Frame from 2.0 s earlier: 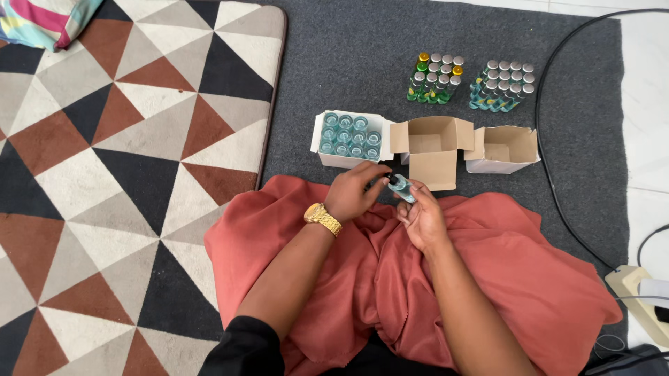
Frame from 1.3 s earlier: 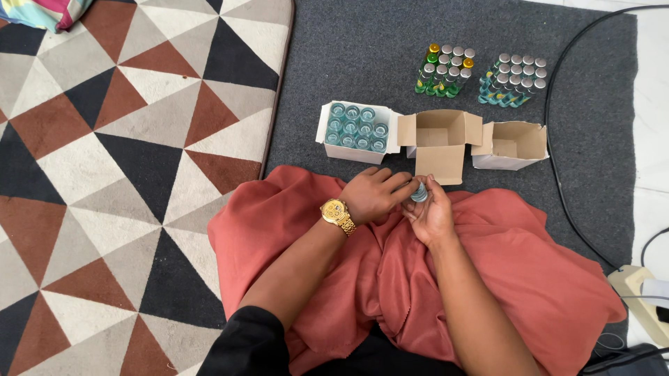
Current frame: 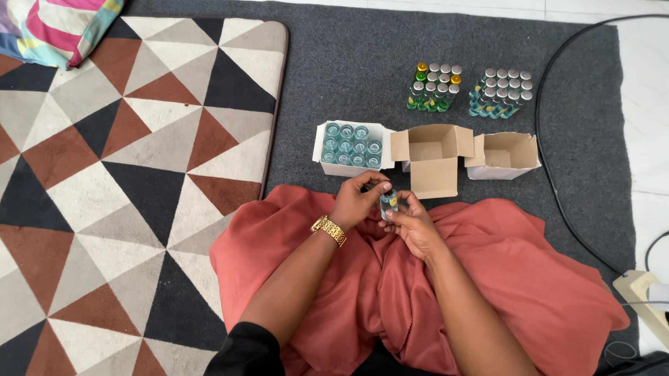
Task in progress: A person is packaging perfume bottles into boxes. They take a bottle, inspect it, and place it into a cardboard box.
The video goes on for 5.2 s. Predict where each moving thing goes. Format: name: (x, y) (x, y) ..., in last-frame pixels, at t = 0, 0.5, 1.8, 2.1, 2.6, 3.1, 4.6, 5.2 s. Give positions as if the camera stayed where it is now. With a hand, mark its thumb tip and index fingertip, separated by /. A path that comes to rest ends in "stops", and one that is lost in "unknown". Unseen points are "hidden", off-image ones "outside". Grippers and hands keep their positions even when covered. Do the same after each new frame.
left hand: (390, 183)/(389, 178) (392, 188)/(391, 178) (399, 207)/(386, 188) (401, 216)/(386, 188) (391, 192)/(386, 191) (401, 217)/(387, 187) (387, 189)/(380, 200) (398, 204)/(383, 193)
right hand: (386, 214)/(393, 198) (385, 213)/(392, 198) (401, 200)/(393, 196) (400, 201)/(395, 197) stops

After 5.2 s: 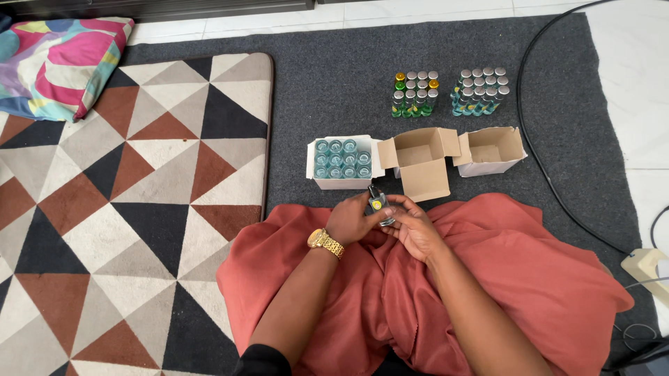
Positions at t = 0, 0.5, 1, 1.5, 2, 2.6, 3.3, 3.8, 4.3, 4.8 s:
left hand: (388, 211)/(374, 202) (377, 196)/(368, 211) (380, 205)/(372, 210) (377, 204)/(372, 209) (379, 208)/(377, 209) (391, 219)/(378, 203) (379, 195)/(372, 207) (390, 216)/(375, 205) (376, 195)/(372, 209) (376, 195)/(373, 205)

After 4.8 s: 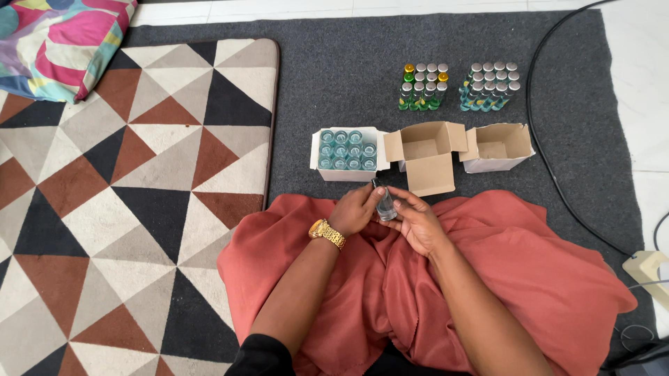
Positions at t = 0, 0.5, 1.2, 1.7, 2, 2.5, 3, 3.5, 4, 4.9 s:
left hand: (382, 189)/(377, 199) (395, 208)/(384, 190) (377, 182)/(386, 183) (379, 183)/(381, 179) (379, 183)/(381, 181) (378, 184)/(384, 181) (401, 217)/(391, 176) (396, 203)/(386, 197) (392, 200)/(385, 199) (377, 183)/(371, 208)
right hand: (393, 203)/(388, 187) (392, 205)/(390, 185) (394, 202)/(397, 188) (389, 206)/(390, 193) (392, 203)/(383, 199) (407, 192)/(387, 207) (395, 204)/(395, 201) (397, 198)/(400, 202) (392, 202)/(389, 198) (390, 206)/(385, 194)

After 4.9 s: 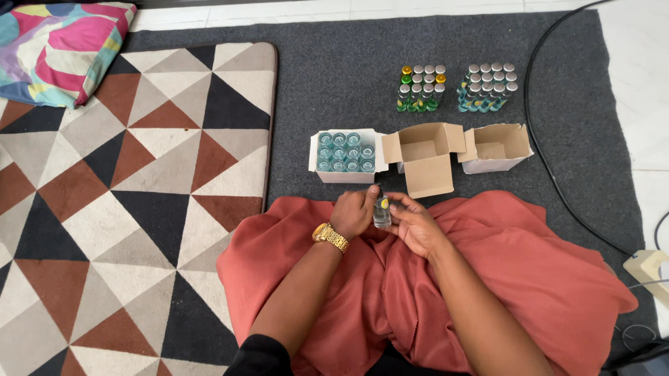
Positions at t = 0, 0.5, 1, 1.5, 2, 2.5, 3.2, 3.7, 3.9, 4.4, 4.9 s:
left hand: (376, 184)/(370, 209) (387, 198)/(372, 204) (398, 213)/(376, 202) (385, 196)/(371, 206) (401, 222)/(374, 205) (397, 214)/(374, 202) (384, 199)/(370, 205) (381, 194)/(369, 207) (390, 203)/(371, 203) (382, 195)/(370, 206) (386, 198)/(378, 191)

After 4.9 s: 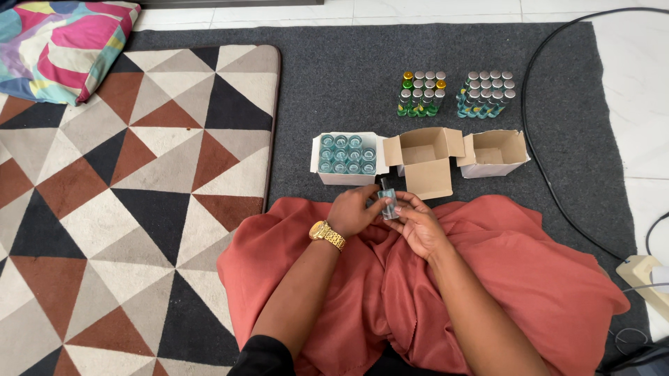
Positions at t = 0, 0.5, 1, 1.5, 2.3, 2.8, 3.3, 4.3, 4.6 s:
left hand: (387, 200)/(379, 192) (393, 209)/(376, 204) (376, 187)/(378, 188) (390, 210)/(385, 186) (384, 193)/(376, 204) (373, 187)/(376, 186) (386, 197)/(382, 189) stops
right hand: (395, 210)/(394, 193) (400, 204)/(397, 196) (389, 213)/(390, 196) (390, 213)/(393, 202) (389, 209)/(388, 196) (384, 214)/(387, 197) (393, 203)/(389, 198) (380, 217)/(382, 198) (398, 198)/(386, 198)

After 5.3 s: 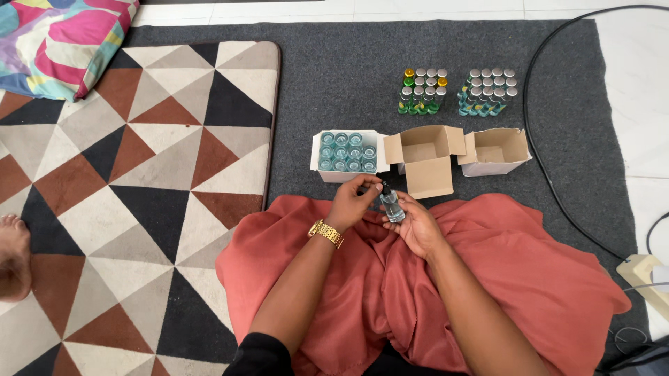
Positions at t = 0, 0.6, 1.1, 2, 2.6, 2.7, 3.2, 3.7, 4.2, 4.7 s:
left hand: (380, 187)/(382, 181) (389, 196)/(380, 187) (394, 202)/(392, 187) (388, 196)/(392, 188) (391, 201)/(399, 191) (393, 202)/(399, 190) (400, 212)/(402, 190) (401, 217)/(393, 194) (401, 218)/(399, 194) (403, 223)/(403, 194)
right hand: (398, 201)/(388, 192) (392, 209)/(389, 193) (400, 196)/(402, 203) (374, 225)/(380, 214) (395, 195)/(381, 221) (401, 195)/(380, 220) (405, 193)/(385, 202) (401, 198)/(384, 200) (403, 201)/(387, 199) (402, 191)/(388, 205)

